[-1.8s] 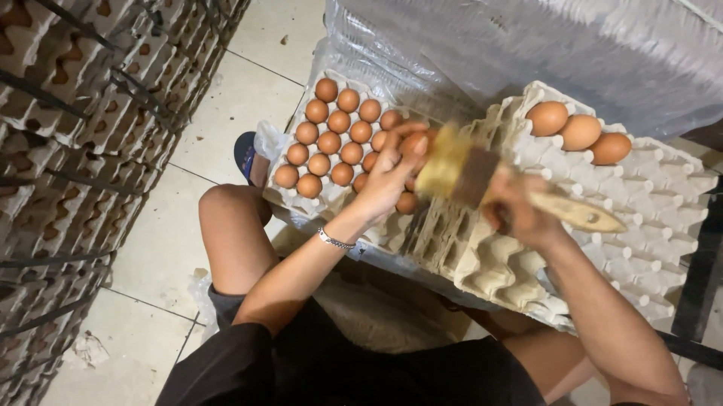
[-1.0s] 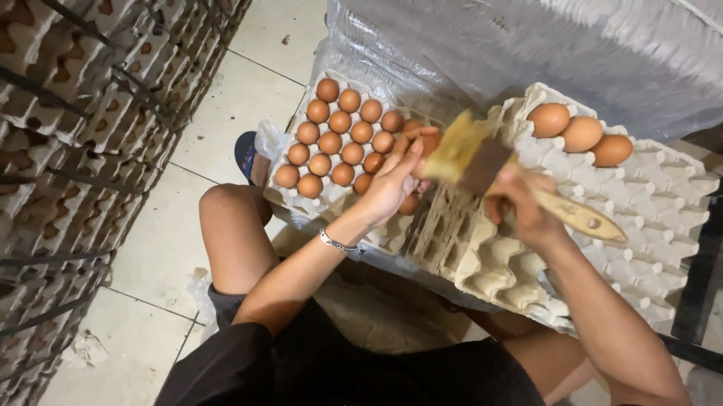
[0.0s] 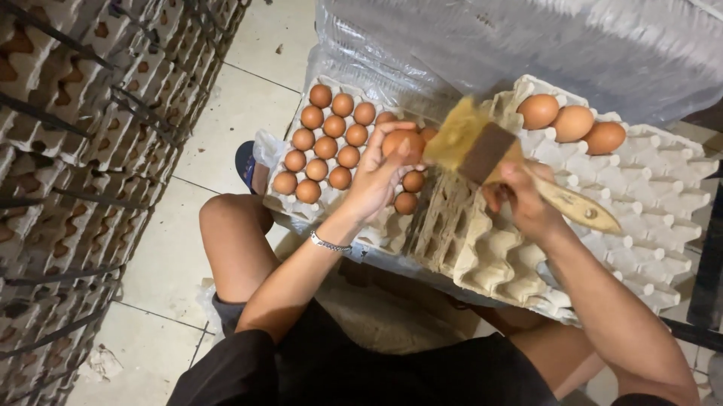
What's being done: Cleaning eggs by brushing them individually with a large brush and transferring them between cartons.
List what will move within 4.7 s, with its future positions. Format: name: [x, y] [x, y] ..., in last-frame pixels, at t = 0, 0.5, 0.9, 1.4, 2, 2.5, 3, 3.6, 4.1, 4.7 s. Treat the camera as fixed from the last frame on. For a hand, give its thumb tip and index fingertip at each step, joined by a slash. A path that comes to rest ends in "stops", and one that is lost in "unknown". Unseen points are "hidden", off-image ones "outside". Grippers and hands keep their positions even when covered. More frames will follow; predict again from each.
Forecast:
wide wooden-handled brush: [517, 171] [496, 202] [495, 202] [507, 180] [498, 194] [510, 175] [500, 190] [501, 185] [498, 194] [494, 197]
left hand: [403, 139]/[408, 123] [404, 135]/[412, 116] [399, 140]/[394, 111] [410, 147]/[399, 113] [414, 145]/[407, 121] [411, 147]/[413, 126] [411, 151]/[408, 133] [411, 144]/[411, 122] [403, 147]/[404, 121] [406, 146]/[410, 127]
right hand: [499, 163]/[488, 199] [465, 199]/[476, 232] [465, 197]/[481, 234] [490, 180]/[484, 218] [492, 167]/[482, 213] [502, 168]/[488, 206] [480, 183]/[482, 223] [485, 177]/[486, 219] [473, 189]/[484, 232] [473, 193]/[484, 232]

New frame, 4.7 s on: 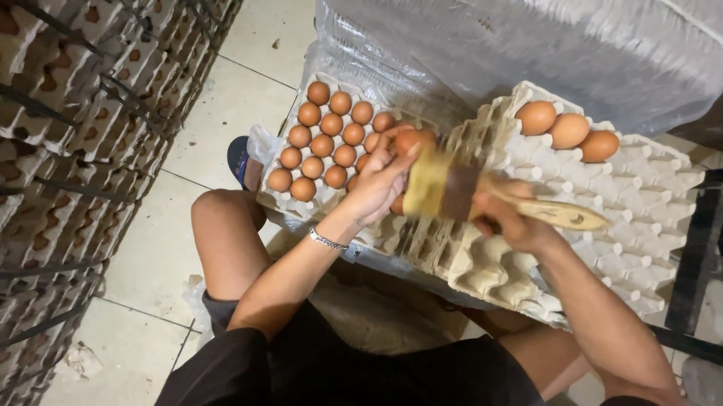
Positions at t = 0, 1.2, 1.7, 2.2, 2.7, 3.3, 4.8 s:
wide wooden-handled brush: [495, 200] [503, 187] [499, 193] [501, 185] [503, 192] [497, 201] [510, 177]
left hand: [408, 146]/[412, 126] [412, 147]/[409, 127] [406, 141]/[423, 123] [401, 138]/[412, 122] [413, 145]/[406, 118] [416, 146]/[425, 128] [399, 131]/[419, 115]
right hand: [475, 195]/[483, 234] [489, 177]/[485, 222] [481, 183]/[473, 226] [491, 179]/[489, 225] [490, 179]/[486, 227] [468, 193]/[477, 233] [492, 171]/[483, 210]

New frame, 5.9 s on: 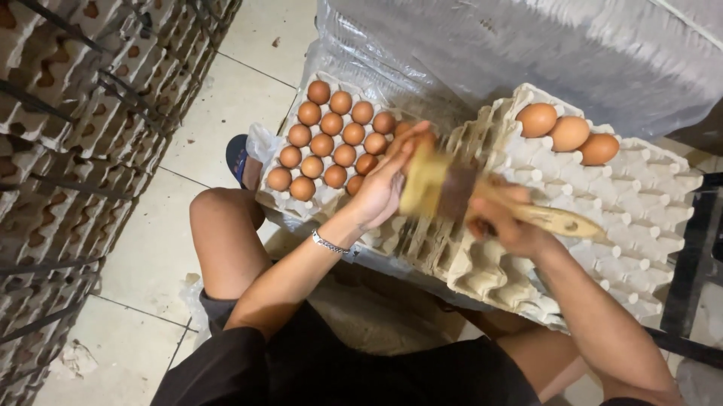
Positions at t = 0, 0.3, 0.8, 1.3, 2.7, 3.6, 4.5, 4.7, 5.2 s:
wide wooden-handled brush: [495, 203] [505, 192] [500, 192] [498, 198] [496, 197] [643, 312] [657, 319] [650, 316] [636, 318]
brown egg: [418, 145] [418, 153] [412, 150] [413, 156] [408, 157] [621, 174] [620, 158] [622, 166] [622, 166]
left hand: [408, 143]/[422, 121] [409, 147]/[415, 138] [409, 143]/[420, 129] [411, 151]/[420, 132] [388, 134]/[425, 130] [625, 202]/[649, 158] [611, 159]/[624, 142] [671, 170]/[691, 137] [304, 191]/[286, 178]
right hand: [472, 201]/[476, 237] [481, 192]/[474, 231] [489, 185]/[473, 230] [482, 194]/[473, 235] [480, 195]/[462, 234] [668, 302]/[722, 290] [678, 308]/[688, 273] [664, 297]/[680, 271] [640, 300]/[672, 283]

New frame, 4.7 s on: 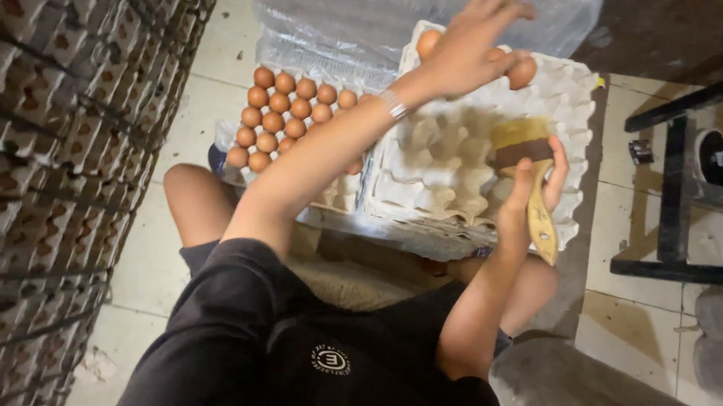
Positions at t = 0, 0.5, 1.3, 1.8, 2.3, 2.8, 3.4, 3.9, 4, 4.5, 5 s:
wide wooden-handled brush: [532, 183] [512, 182] [394, 177] [405, 181] [415, 188] [409, 174] [408, 174] [404, 185] [406, 173] [404, 181] [406, 173]
brown egg: [259, 161] [259, 168] [310, 130] [348, 154] [358, 145] [361, 145] [356, 152] [355, 148] [358, 150] [360, 151] [355, 146]
left hand: [526, 53]/[531, 19] [254, 160]/[238, 153] [293, 133]/[292, 114] [334, 133]/[355, 132] [345, 133]/[360, 124] [350, 137]/[367, 127] [337, 135]/[360, 130] [339, 131]/[359, 125] [343, 140]/[361, 130] [337, 131]/[361, 123] [340, 139]/[355, 126]
right hand: [530, 157]/[552, 138] [507, 163]/[533, 143] [383, 171]/[394, 136] [397, 169]/[392, 165] [408, 169]/[396, 180] [408, 154]/[394, 160] [408, 157]/[394, 163] [387, 169]/[380, 178] [403, 154]/[390, 160] [391, 162]/[383, 171] [399, 155]/[385, 163]

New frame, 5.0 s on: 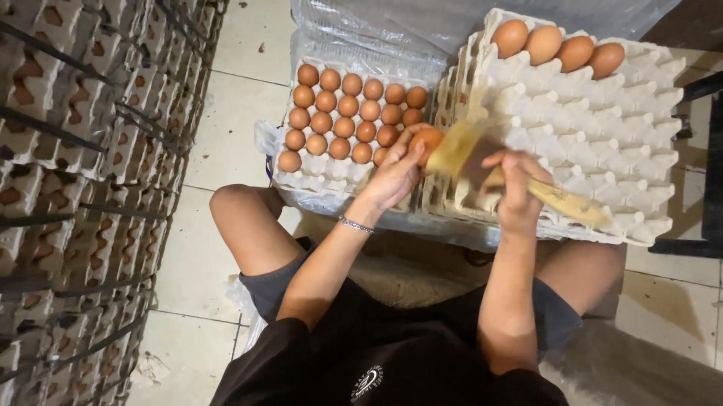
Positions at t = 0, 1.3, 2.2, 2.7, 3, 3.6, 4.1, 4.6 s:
wide wooden-handled brush: [511, 177] [503, 175] [504, 176] [501, 176] [496, 187] [495, 179] [501, 187] [504, 187]
right hand: [506, 160]/[483, 166] [499, 159]/[479, 168] [504, 156]/[486, 165] [496, 156]/[481, 166] [479, 170]/[467, 180] [487, 165]/[474, 171] [484, 168]/[474, 180] [493, 169]/[483, 181]

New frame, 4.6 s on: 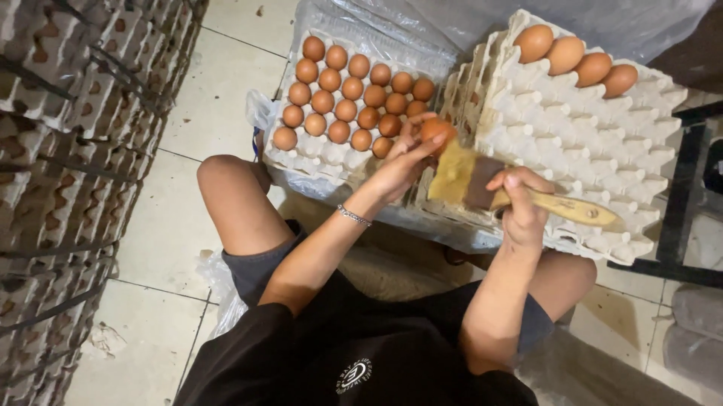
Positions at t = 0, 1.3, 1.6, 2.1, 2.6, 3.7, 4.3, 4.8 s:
wide wooden-handled brush: [514, 192] [508, 181] [508, 191] [512, 182] [514, 179] [518, 174] [512, 186] [515, 178]
left hand: [438, 135]/[432, 114] [429, 122]/[436, 108] [424, 122]/[432, 117] [433, 128]/[443, 119] [442, 139]/[436, 120] [435, 127]/[449, 118] [430, 124]/[440, 116] [444, 138]/[451, 123]
right hand: [507, 172]/[493, 183] [500, 165]/[491, 174] [502, 173]/[489, 184] [516, 165]/[499, 172] [520, 163]/[503, 171] [527, 161]/[506, 166] [515, 169]/[497, 175] [516, 162]/[501, 169]

